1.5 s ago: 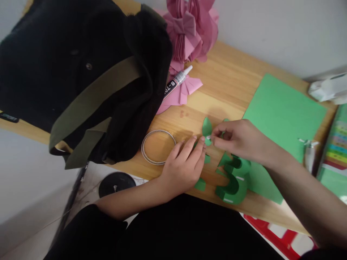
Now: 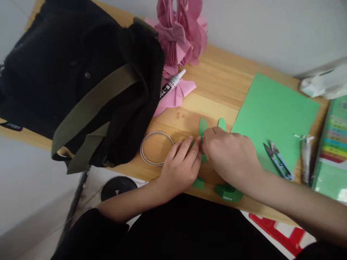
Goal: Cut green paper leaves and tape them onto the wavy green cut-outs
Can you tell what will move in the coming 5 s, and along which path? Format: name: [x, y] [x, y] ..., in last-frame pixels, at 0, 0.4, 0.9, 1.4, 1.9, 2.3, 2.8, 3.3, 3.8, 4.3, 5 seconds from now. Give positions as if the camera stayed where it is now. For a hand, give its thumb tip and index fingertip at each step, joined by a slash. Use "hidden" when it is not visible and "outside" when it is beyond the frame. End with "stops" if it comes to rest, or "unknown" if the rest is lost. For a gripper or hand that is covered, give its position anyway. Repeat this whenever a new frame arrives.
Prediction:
roll of white tape: [157, 149] [157, 149] [157, 149] [157, 149] [157, 149] [157, 149] [161, 152] [249, 257] outside outside outside
blue thread snips: [279, 161] [279, 161] [279, 161] [279, 161] [279, 161] [279, 161] [279, 161] [279, 161] [279, 161] [275, 155] [315, 208]
white tape backing scrap: [206, 137] [207, 137] [202, 138] [218, 127] outside [327, 143] hidden hidden hidden hidden hidden
left hand: [196, 158]/[202, 147] [199, 157]/[202, 146] [196, 157]/[202, 147] [199, 158]/[203, 148] [197, 156]/[203, 148] [191, 150]/[193, 140] [163, 166]/[163, 167] [224, 247]/[224, 238] outside/[255, 221] outside/[258, 197] outside/[275, 196]
right hand: [211, 138]/[211, 143] [225, 128]/[225, 131] [206, 138]/[204, 139] [222, 131]/[219, 133] outside/[336, 144] [337, 146]/[330, 146] [307, 167]/[291, 161] [259, 256]/[256, 231] [260, 231]/[255, 213] [277, 161]/[273, 149] [338, 213]/[301, 216]

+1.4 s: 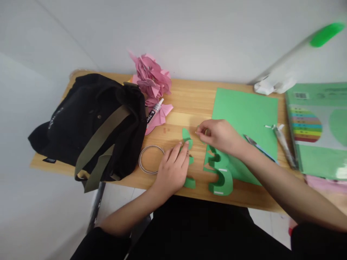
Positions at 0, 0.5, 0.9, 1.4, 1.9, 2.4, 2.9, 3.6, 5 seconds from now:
roll of white tape: [152, 160] [152, 160] [152, 160] [154, 159] [212, 213] [229, 228] [225, 211] [229, 201] [231, 221]
blue thread snips: [261, 149] [261, 149] [261, 149] [261, 149] [261, 149] [261, 149] [256, 147] [265, 175] [263, 188]
white tape backing scrap: [196, 132] [305, 121] [290, 127] hidden hidden hidden hidden hidden hidden
left hand: [186, 160]/[189, 152] [184, 159]/[189, 152] [178, 155]/[179, 147] [158, 171]/[158, 173] [208, 225]/[204, 216] [231, 239]/[223, 195] [235, 232]/[222, 176] [236, 218]/[231, 171] [240, 243]/[244, 190]
right hand: [200, 135]/[198, 137] [305, 123]/[297, 126] [300, 128]/[293, 129] [266, 149]/[258, 147] [220, 215]/[214, 196] [226, 201]/[217, 187] [260, 151]/[254, 142] [275, 174]/[264, 187] [257, 191]/[255, 195]

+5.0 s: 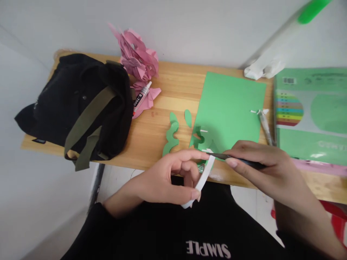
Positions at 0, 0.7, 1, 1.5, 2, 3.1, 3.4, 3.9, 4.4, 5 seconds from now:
roll of white tape: [200, 186] [140, 139] stops
blue thread snips: [230, 158] [212, 157] [209, 158] [239, 132] [234, 136] stops
wavy green paper cut-out: [171, 139] [171, 139] [171, 139] [171, 139] [171, 139] [178, 142] stops
small white tape piece: hidden [195, 149] [194, 150] [187, 137] [190, 144] [175, 125] [177, 126] [177, 127] [174, 128] [177, 127]
left hand: [202, 199]/[213, 161] [178, 142]/[180, 141] [194, 152]/[197, 151] [185, 145]/[186, 136] [184, 151]/[194, 143] [188, 148]/[179, 130] [187, 147]/[178, 130] [187, 147]/[178, 130] [186, 146]/[178, 131] [183, 145]/[178, 132]
right hand: [225, 161]/[224, 165] [211, 162]/[213, 148] [208, 164]/[210, 150] [235, 134]/[242, 130] [191, 143]/[191, 145] [178, 121]/[182, 127] [179, 122]/[181, 127] [178, 122]/[180, 126] [178, 122]/[180, 124] [177, 116]/[180, 113]

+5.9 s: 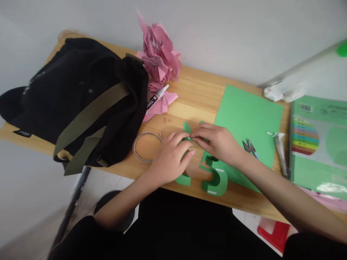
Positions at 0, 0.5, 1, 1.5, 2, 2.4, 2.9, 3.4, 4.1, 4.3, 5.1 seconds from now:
green paper leaf: [202, 123] [202, 123] [202, 123] [202, 123] [202, 123] [202, 123] [202, 123] [202, 123] [202, 123] [202, 123] [204, 132]
small white tape piece: [190, 138] [189, 138] [190, 138] [189, 138] [189, 138] [197, 130] [285, 137] [288, 132] hidden hidden hidden
left hand: [192, 150]/[192, 149] [188, 148]/[188, 144] [188, 152]/[189, 145] [188, 153]/[190, 145] [187, 152]/[189, 145] [187, 152]/[188, 144] [188, 150]/[191, 140] [187, 150]/[192, 140] [185, 151]/[194, 142] [183, 149]/[193, 142] [182, 154]/[189, 147]
right hand: [194, 138]/[190, 140] [191, 140]/[190, 140] [192, 136]/[192, 140] [192, 136]/[192, 140] [192, 135]/[196, 143] [198, 130]/[200, 134] [290, 141]/[291, 141] [296, 136]/[290, 133] [299, 137]/[289, 134] [298, 141]/[288, 139] [208, 132]/[204, 128]

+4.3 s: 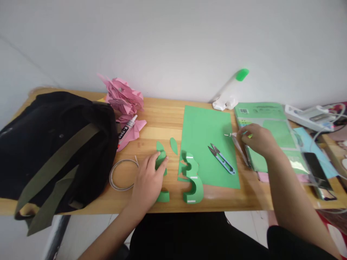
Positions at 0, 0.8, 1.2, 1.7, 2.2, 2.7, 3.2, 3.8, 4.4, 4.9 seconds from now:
wavy green paper cut-out: [163, 172] [162, 171] [162, 172] [162, 171] [162, 172] [156, 172] [158, 172] [159, 174] [162, 173] [163, 173]
green paper leaf: [173, 146] [175, 147] [172, 141] [161, 145] [159, 147] [159, 146] [166, 153] [159, 146] stops
left hand: [159, 167]/[168, 158] [157, 171]/[163, 163] [157, 170]/[163, 162] [157, 167]/[163, 160] [157, 167]/[163, 159] [149, 157]/[159, 159] [165, 163]/[168, 171] [157, 162]/[163, 165] [161, 167]/[165, 160] [162, 167]/[165, 160]
right hand: [245, 136]/[239, 137] [179, 145]/[175, 143] [173, 142]/[172, 137] [158, 140]/[161, 143] [157, 142]/[159, 143] [161, 147]/[159, 147] [165, 152]/[162, 153] [157, 143]/[161, 143] stops

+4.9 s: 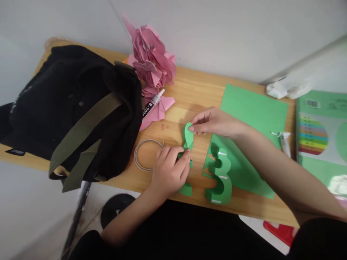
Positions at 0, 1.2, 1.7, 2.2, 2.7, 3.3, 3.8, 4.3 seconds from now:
left hand: [187, 159]/[191, 151] [187, 158]/[191, 148] [188, 157]/[192, 147] [188, 157]/[192, 148] [188, 159]/[192, 150] [187, 154]/[183, 146] [188, 168]/[183, 153] [190, 176]/[181, 154]
right hand: [187, 132]/[193, 131] [188, 132]/[191, 133] [187, 132]/[190, 134] [187, 132]/[190, 134] [187, 125]/[191, 128] [227, 142]/[224, 148] [246, 184]/[234, 182] [200, 167]/[198, 148]

